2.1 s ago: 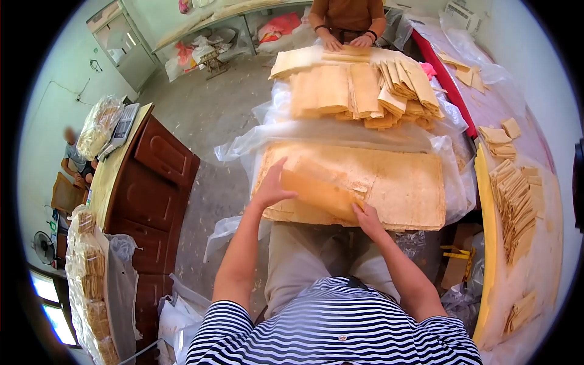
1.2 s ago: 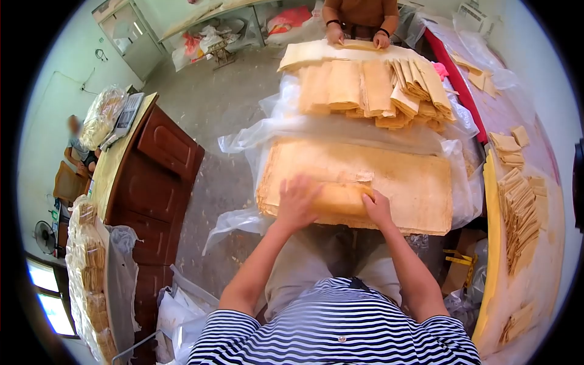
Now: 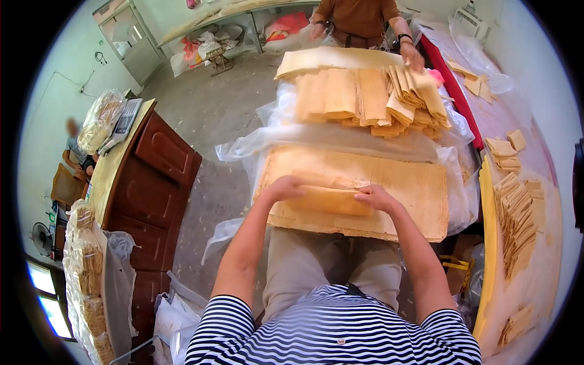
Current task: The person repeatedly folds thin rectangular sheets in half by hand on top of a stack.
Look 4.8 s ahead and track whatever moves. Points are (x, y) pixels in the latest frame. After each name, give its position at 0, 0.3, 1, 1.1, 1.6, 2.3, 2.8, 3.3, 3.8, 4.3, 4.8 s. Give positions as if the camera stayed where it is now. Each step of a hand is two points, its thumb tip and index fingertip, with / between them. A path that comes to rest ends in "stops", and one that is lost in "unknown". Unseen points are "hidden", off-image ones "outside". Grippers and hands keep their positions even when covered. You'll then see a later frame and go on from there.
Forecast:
thin tan sheet: (328, 199) (329, 197) (327, 194) (328, 194) (330, 194) (320, 206) (346, 165) (334, 160) (365, 67) (353, 90) (353, 90)
small tan sheet scrap: hidden hidden hidden hidden hidden hidden hidden hidden (317, 216) (315, 203) (314, 177)
left hand: (304, 195)/(304, 188) (305, 189)/(303, 185) (338, 198)/(340, 183) (338, 198)/(339, 182) (321, 193)/(316, 174) (289, 192)/(292, 187) (317, 201)/(321, 200) (320, 207)/(321, 211) (314, 209)/(312, 210) (313, 208)/(311, 199) (265, 212)/(259, 204)
right hand: (355, 196)/(362, 202) (357, 191)/(362, 194) (352, 182)/(357, 183) (353, 183)/(357, 182) (335, 211)/(343, 185) (350, 205)/(349, 191) (355, 195)/(353, 190) (345, 197)/(343, 192) (379, 90)/(376, 83) (333, 172)/(334, 156) (327, 224)/(325, 207)

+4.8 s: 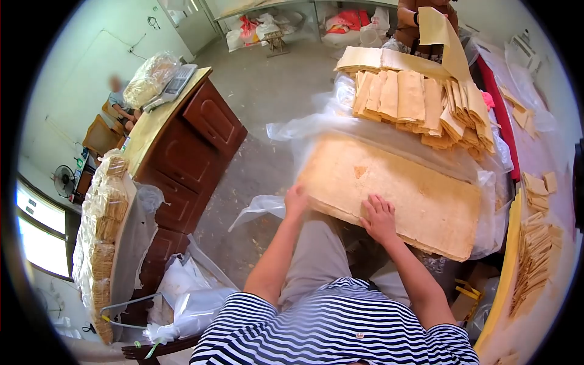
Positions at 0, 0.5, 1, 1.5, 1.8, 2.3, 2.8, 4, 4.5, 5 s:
thin tan sheet: (388, 192) (388, 192) (388, 192) (389, 190) (392, 186) (403, 187) (428, 192) (439, 215) (441, 214) (443, 210)
left hand: (305, 195)/(301, 186) (317, 195)/(314, 193) (319, 193)/(316, 191) (318, 190)/(318, 182) (333, 181)/(333, 176) (353, 186)/(355, 176) (409, 205)/(414, 187) (414, 208)/(419, 195) (415, 196)/(418, 188) (421, 178)/(420, 161)
right hand: (364, 219)/(366, 202) (363, 218)/(365, 202) (347, 215)/(353, 199) (327, 189)/(330, 188) (335, 178)/(335, 176) (353, 179)/(349, 171) (437, 223)/(433, 225) (473, 252)/(485, 247) (422, 212)/(431, 198) (422, 212)/(431, 198)

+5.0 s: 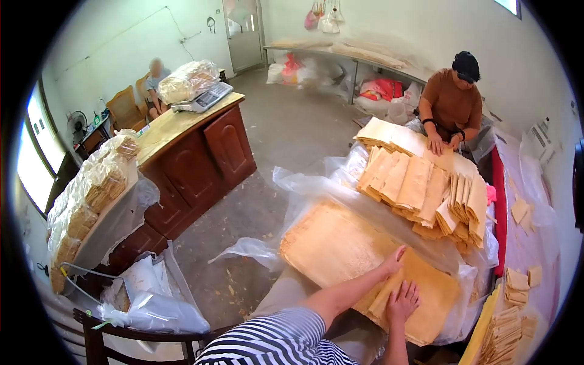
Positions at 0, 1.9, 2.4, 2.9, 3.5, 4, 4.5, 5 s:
thin tan sheet: (418, 294) (486, 309) (403, 270) (365, 274) (358, 277) (352, 273) stops
left hand: (403, 261)/(406, 246) (391, 288)/(406, 275) (359, 246)/(358, 234) (322, 260)/(324, 244) (327, 296)/(336, 290) (318, 271)/(319, 268) (324, 289)/(336, 274) (318, 272)/(326, 266)
right hand: (394, 293)/(406, 283) (491, 341)/(494, 334) (403, 299)/(407, 292) (348, 304)/(350, 292) (332, 306)/(334, 304) (389, 288)/(377, 284) (373, 288)/(380, 284) (354, 296)/(358, 279)

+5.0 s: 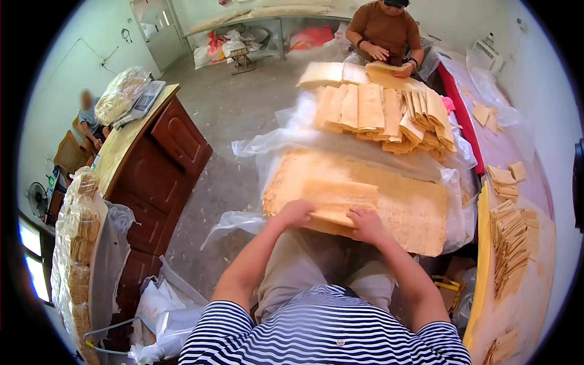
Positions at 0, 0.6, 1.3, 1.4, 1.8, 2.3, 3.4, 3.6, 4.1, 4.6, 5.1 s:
thin tan sheet: (339, 204) (339, 206) (335, 210) (334, 210) (335, 208) (340, 208) (387, 112) stops
thin tan sheet: (356, 196) (356, 196) (356, 196) (356, 196) (356, 196) (356, 196) (356, 196) (356, 196) (353, 200) (353, 197) (337, 186)
left hand: (309, 219)/(314, 210) (313, 195)/(307, 193) (350, 214)/(349, 199) (349, 213)/(347, 197) (317, 200)/(317, 191) (315, 184)/(316, 180) (277, 211)/(271, 204) (278, 212)/(272, 206) (294, 194)/(295, 195) (298, 198)/(287, 191) (283, 197)/(277, 194)
right hand: (353, 229)/(350, 211) (369, 201)/(375, 200) (350, 208)/(353, 194) (350, 209)/(354, 194) (354, 211)/(360, 193) (365, 219)/(368, 216) (343, 230)/(347, 213) (331, 237)/(334, 216) (306, 217)/(313, 204) (309, 204)/(307, 204) (360, 181)/(356, 184)

